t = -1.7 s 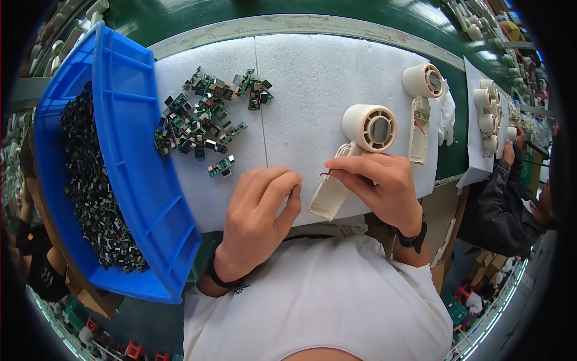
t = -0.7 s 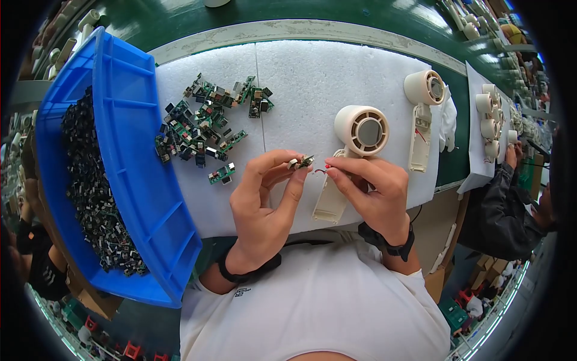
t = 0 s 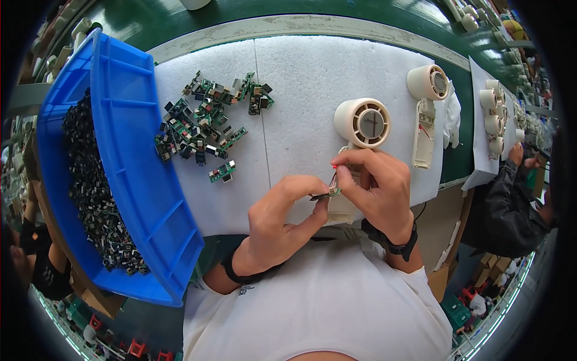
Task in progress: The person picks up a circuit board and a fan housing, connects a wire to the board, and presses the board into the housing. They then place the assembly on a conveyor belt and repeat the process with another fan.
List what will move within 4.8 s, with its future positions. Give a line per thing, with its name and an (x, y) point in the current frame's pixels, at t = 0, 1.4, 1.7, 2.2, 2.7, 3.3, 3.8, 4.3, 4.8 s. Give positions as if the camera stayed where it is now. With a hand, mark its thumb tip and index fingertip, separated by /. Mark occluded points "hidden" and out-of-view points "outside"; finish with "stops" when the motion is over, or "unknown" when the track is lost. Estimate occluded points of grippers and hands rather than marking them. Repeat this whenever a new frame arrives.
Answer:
cream fan housing with open handle: (355, 149) (352, 156) (353, 160) (344, 168) (341, 172) (337, 173) (341, 167) (342, 162) (344, 156)
small green circuit board: (325, 194) (329, 170) (321, 177) (314, 185) (318, 193) (315, 189) (319, 180) (321, 176) (320, 167)
left hand: (315, 200)/(316, 183) (313, 182)/(326, 159) (310, 186)/(320, 165) (300, 192)/(308, 175) (303, 198)/(313, 185) (304, 193)/(314, 178) (301, 186)/(314, 171) (307, 183)/(320, 168) (311, 178)/(320, 159)
right hand: (340, 169)/(339, 162) (341, 175)/(341, 169) (335, 178)/(339, 170) (326, 192)/(330, 180) (327, 196)/(330, 185) (323, 194)/(326, 181) (325, 188)/(326, 175) (329, 183)/(330, 169) (331, 196)/(328, 191)

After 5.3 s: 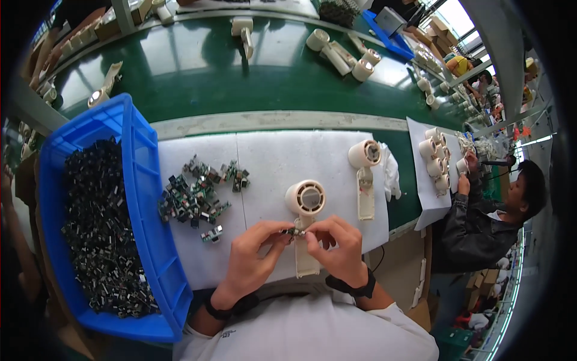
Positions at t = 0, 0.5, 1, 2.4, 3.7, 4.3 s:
right hand: (307, 235)/(310, 232) (316, 240)/(318, 236) (311, 255)/(310, 249) (302, 240)/(304, 231) (300, 246)/(301, 238) (300, 248)/(299, 239)

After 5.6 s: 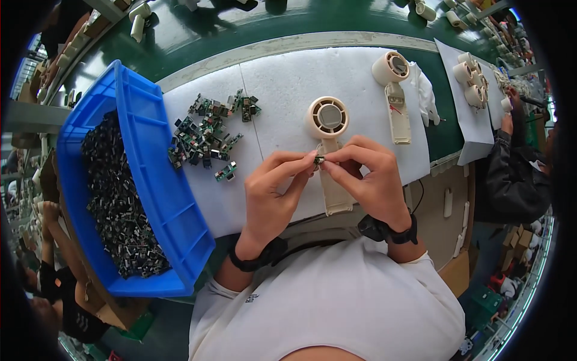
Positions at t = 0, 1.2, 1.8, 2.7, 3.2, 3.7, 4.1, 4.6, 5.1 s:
cream fan housing with open handle: (331, 144) (319, 141) outside outside stops
small green circuit board: (319, 160) (302, 152) (291, 55) outside stops
cream fan housing with open handle: outside outside outside (347, 88) (377, 102) (359, 80) (336, 98) (307, 110) (326, 100)
small green circuit board: (225, 171) (225, 171) hidden hidden (251, 167) (274, 164) (281, 164) (281, 155) (294, 162)
left hand: (305, 174)/(313, 155) (269, 189)/(266, 174) (241, 187)/(235, 172) (245, 193)/(248, 175) (243, 170)/(232, 151) (259, 177)/(260, 162) (281, 178)/(267, 157) (289, 175)/(281, 153) (297, 176)/(293, 159)
right hand: (328, 167)/(328, 161) (321, 131)/(294, 98) outside (359, 129)/(341, 121) (311, 164)/(304, 142) (322, 162)/(301, 142) (311, 184)/(301, 168) (313, 172)/(306, 155) (316, 169)/(309, 157)

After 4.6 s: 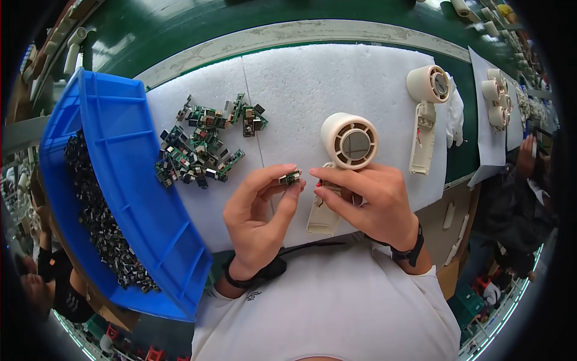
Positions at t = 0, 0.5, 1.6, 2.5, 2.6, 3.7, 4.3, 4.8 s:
cream fan housing with open handle: (339, 167) (339, 164) (341, 170) (342, 174) (341, 174) (345, 183) (342, 166) (345, 165)
small green circuit board: (290, 178) (302, 186) (295, 186) (310, 187) (311, 187) (323, 199) (319, 176) (321, 171)
left hand: (296, 193)/(289, 169) (305, 192)/(303, 176) (303, 190)/(296, 175) (300, 193)/(308, 177) (299, 194)/(308, 179) (312, 204)/(323, 189) (313, 189)/(321, 168) (313, 180)/(324, 158)
right hand: (324, 192)/(319, 175) (327, 188)/(322, 177) (323, 190)/(325, 181) (324, 191)/(325, 185) (325, 192)/(325, 185) (332, 204)/(333, 192) (330, 188)/(329, 174) (338, 207)/(327, 204)

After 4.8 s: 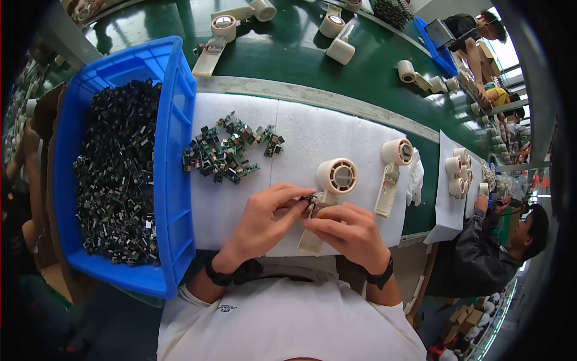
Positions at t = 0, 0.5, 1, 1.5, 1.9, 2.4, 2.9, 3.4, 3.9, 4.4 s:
cream fan housing with open handle: (328, 199) (331, 196) (331, 196) (330, 197) (328, 197) (327, 201) (329, 200) (328, 176) (330, 54) (298, 34)
small green circuit board: (309, 199) (309, 196) (311, 198) (314, 197) (315, 200) (318, 207) (322, 199) (305, 182) hidden hidden
cream fan housing with open handle: (343, 45) (343, 45) (343, 45) (343, 45) (343, 45) (343, 45) (343, 45) (343, 45) (343, 45) (245, 25)
small green circuit board: (249, 169) (249, 169) (249, 169) (249, 169) (249, 169) (249, 169) (249, 169) (255, 177) (262, 185) (268, 192)
left hand: (301, 206)/(313, 191) (301, 204)/(314, 188) (301, 207)/(316, 192) (300, 207)/(316, 192) (299, 207)/(316, 191) (301, 214)/(317, 198) (304, 218)/(317, 200) (254, 188)/(259, 169) (251, 186)/(256, 171) (272, 202)/(289, 183)
right hand: (316, 232)/(310, 224) (320, 227)/(314, 220) (332, 199)/(335, 193) (328, 205)/(329, 197) (325, 206)/(323, 197) (323, 214)/(322, 206) (322, 214)/(323, 205) (340, 168)/(323, 130) (319, 42)/(324, 24) (247, 37)/(244, 13)

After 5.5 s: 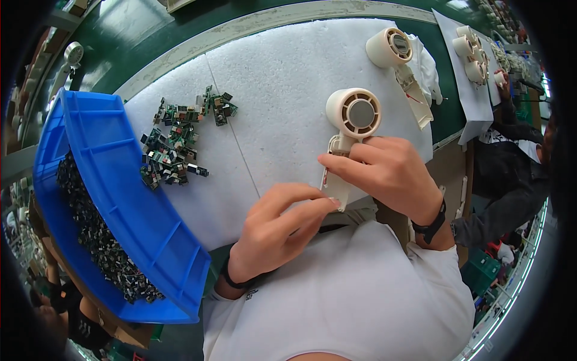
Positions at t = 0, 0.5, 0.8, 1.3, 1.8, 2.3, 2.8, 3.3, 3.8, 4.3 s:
cream fan housing with open handle: (347, 137) (339, 135) (339, 133) (337, 139) (335, 135) (334, 135) (338, 135) (332, 140) (337, 140) (336, 145)
small green circuit board: hidden (312, 202) (289, 156) (309, 180) (316, 192) (316, 198) (290, 179) (295, 152) (308, 160) (313, 171)
left hand: (313, 208)/(328, 199) (318, 206)/(327, 191) (299, 172)/(289, 154) (309, 189)/(304, 178) (319, 196)/(323, 187) (322, 200)/(327, 191) (303, 185)/(295, 168) (295, 164)/(292, 138) (299, 173)/(303, 151) (301, 183)/(308, 164)
right hand: (347, 171)/(325, 157) (316, 155)/(316, 145) (318, 154)/(318, 145) (312, 162)/(305, 147) (311, 157)/(306, 142) (315, 158)/(303, 144) (316, 160)/(312, 151) (321, 158)/(315, 148) (326, 165)/(323, 155) (327, 174)/(320, 160)

